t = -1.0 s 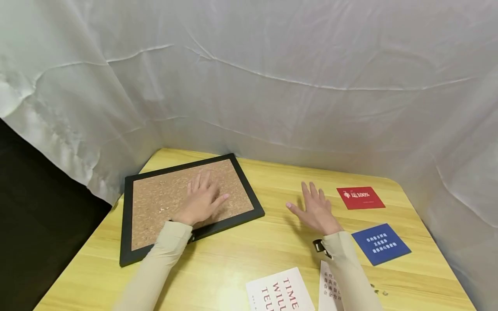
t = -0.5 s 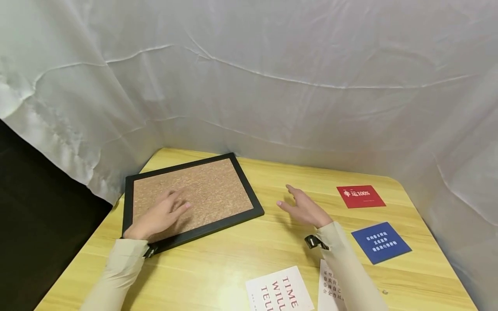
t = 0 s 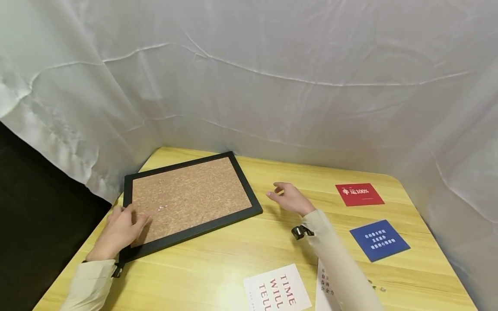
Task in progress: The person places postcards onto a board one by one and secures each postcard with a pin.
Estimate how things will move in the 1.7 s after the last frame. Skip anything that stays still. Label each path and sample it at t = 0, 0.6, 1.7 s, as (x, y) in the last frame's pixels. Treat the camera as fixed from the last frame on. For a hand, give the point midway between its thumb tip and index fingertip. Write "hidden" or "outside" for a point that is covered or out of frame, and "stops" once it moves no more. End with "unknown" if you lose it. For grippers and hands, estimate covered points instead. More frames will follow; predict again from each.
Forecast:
left hand: (145, 212) (135, 226) (133, 226)
right hand: (272, 187) (256, 190) (250, 198)

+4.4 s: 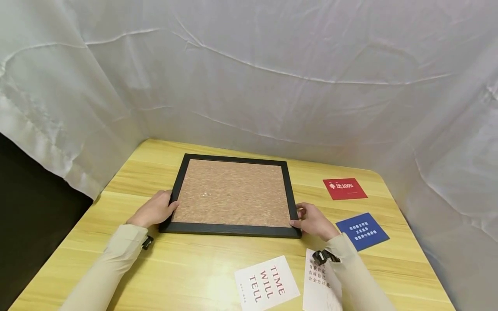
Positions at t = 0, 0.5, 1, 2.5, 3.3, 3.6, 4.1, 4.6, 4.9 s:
white postcard with red Chinese text: (322, 282) (322, 282) (322, 282) (322, 282) (322, 282) (322, 282) (322, 282) (309, 275) (309, 274)
right hand: (294, 215) (294, 215) (294, 215) (294, 215) (305, 218) (314, 227) (316, 251) (319, 261) (320, 264)

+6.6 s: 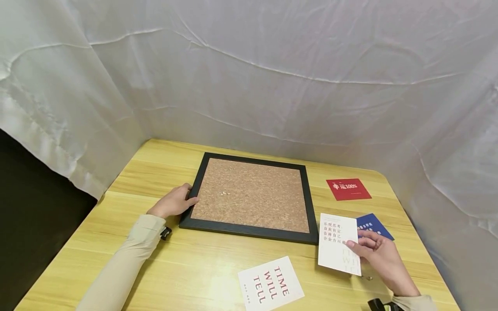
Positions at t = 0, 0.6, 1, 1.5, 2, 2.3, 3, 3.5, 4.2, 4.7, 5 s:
white postcard with red Chinese text: (339, 244) (338, 231) (332, 223) (327, 211) (323, 201) (318, 196) (306, 193) (297, 194) (293, 196) stops
right hand: (352, 237) (352, 225) (345, 217) (340, 206) (335, 196) (330, 191) (318, 187) (309, 189) (305, 191) (302, 193) (301, 193)

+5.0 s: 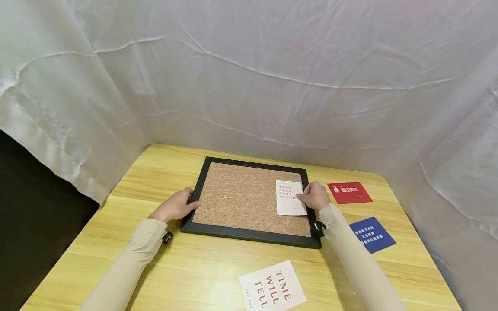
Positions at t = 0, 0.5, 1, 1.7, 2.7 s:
left hand: (200, 198) (199, 198) (200, 198) (200, 198) (206, 181)

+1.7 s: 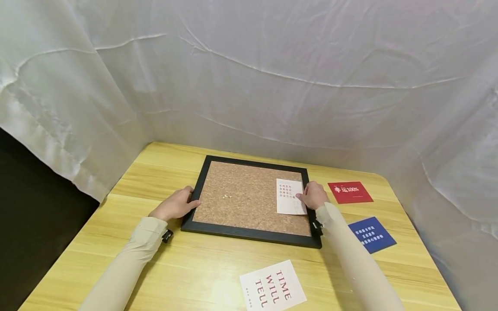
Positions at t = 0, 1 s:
left hand: (200, 197) (206, 180)

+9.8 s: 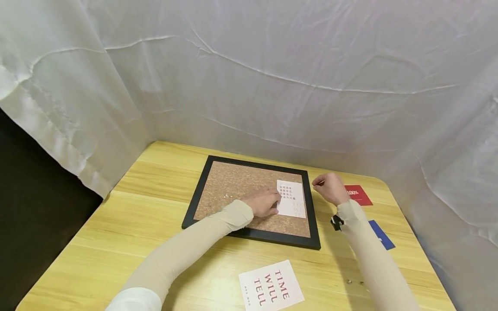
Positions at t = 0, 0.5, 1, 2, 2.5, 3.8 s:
small brass pin: (314, 185) (307, 183) (301, 183) stops
right hand: (314, 186) (309, 184) (303, 185) stops

